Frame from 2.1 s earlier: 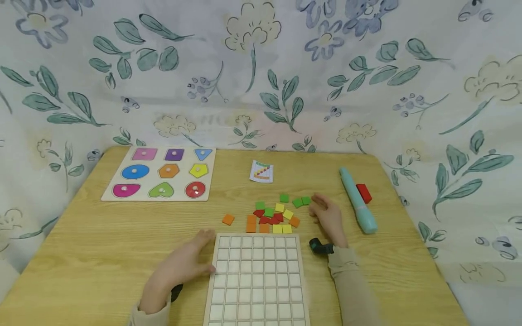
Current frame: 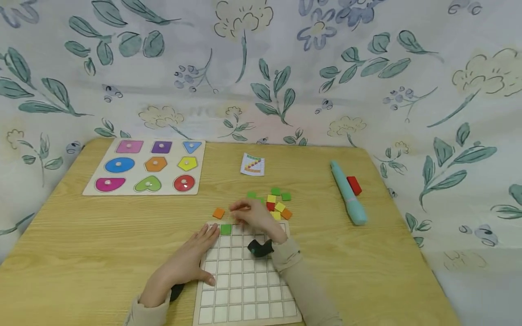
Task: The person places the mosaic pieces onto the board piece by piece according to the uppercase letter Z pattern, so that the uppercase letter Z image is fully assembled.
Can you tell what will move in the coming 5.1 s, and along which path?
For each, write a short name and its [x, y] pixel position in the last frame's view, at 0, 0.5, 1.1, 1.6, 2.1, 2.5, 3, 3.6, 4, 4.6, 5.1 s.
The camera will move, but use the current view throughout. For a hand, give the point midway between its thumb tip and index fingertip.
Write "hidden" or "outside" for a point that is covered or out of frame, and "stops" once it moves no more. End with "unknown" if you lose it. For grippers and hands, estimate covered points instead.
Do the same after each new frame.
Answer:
green square tile: [286, 197] [285, 196] [283, 195] [261, 210] [236, 226] stops
green square tile: [276, 191] [276, 191] [276, 191] [276, 191] [276, 191] [276, 191] [276, 191] [275, 191] [274, 191] [277, 188] [256, 205]
right hand: [233, 207] [280, 195] [283, 193] [259, 199] [230, 223] [229, 221] [231, 212] [261, 185] [271, 188] [274, 188] [253, 204]

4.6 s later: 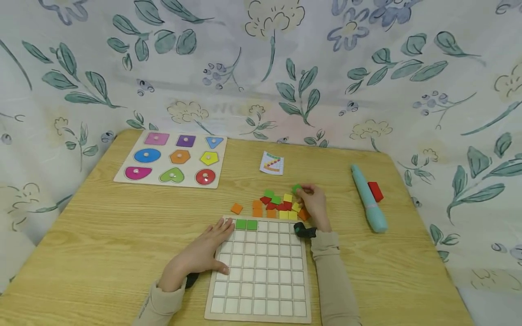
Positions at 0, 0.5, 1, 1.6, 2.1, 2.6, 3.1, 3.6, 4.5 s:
green square tile: [296, 188] [274, 203] [262, 225] stops
green square tile: [277, 199] [277, 199] [277, 199] [276, 198] [277, 199] [277, 200] [279, 213] [274, 224] [272, 225]
right hand: [293, 188] [272, 202] [259, 221] [269, 196] [269, 199] [274, 197] [275, 207] [270, 219] [265, 215]

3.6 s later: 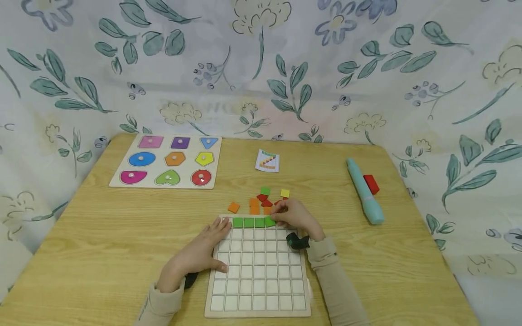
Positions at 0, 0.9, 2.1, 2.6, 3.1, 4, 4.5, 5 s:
green square tile: [265, 191] [265, 191] [265, 190] [261, 196] [262, 197] [280, 197] [288, 211] [279, 221]
right hand: [266, 217] [261, 212] [260, 188] [257, 192] [256, 197] [278, 196] [286, 206] [274, 219]

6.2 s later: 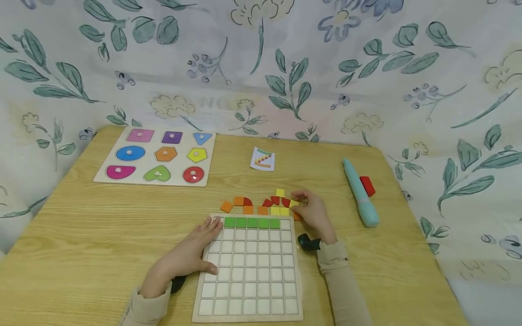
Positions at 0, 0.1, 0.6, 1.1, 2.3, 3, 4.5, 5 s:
yellow square tile: [294, 203] [295, 204] [288, 205] [264, 226] [266, 233] stops
yellow square tile: [280, 193] [280, 193] [280, 193] [280, 193] [280, 193] [286, 196] [253, 244] [253, 244]
right hand: [286, 201] [286, 202] [286, 201] [259, 223] [278, 186] [279, 189] [266, 212] [274, 205]

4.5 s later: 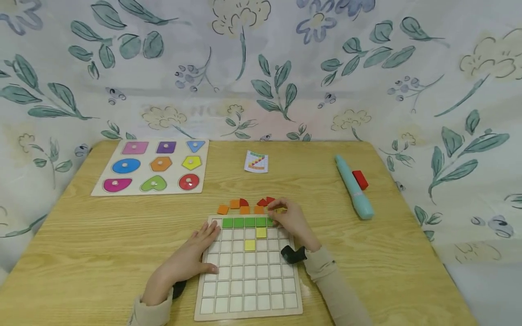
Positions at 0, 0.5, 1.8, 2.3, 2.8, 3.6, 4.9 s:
yellow square tile: hidden [270, 210] [235, 258] stops
yellow square tile: [281, 210] [281, 210] [281, 210] [281, 210] [281, 209] [257, 232] [221, 272]
right hand: [261, 213] [268, 205] [231, 253] [262, 217] [279, 204] [252, 225] [212, 269]

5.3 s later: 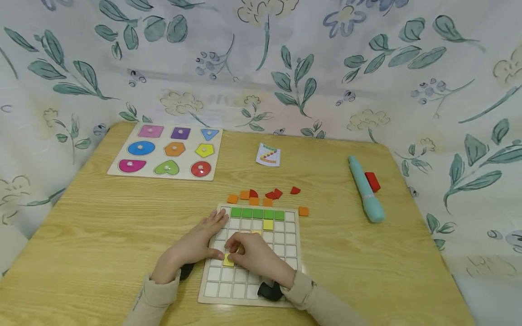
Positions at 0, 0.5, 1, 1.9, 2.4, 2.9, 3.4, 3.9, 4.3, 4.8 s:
red quarter-circle tile: [270, 195] [270, 195] hidden hidden hidden [275, 192] [268, 194] [281, 195] [285, 218] [282, 227]
red quarter-circle tile: [254, 194] [254, 194] [254, 194] [264, 193] [270, 193] [267, 195] [259, 195] stops
right hand: [222, 254] [226, 251] [248, 198] [248, 194] [264, 194] [267, 190] [263, 196] [272, 200] [278, 217] [274, 224]

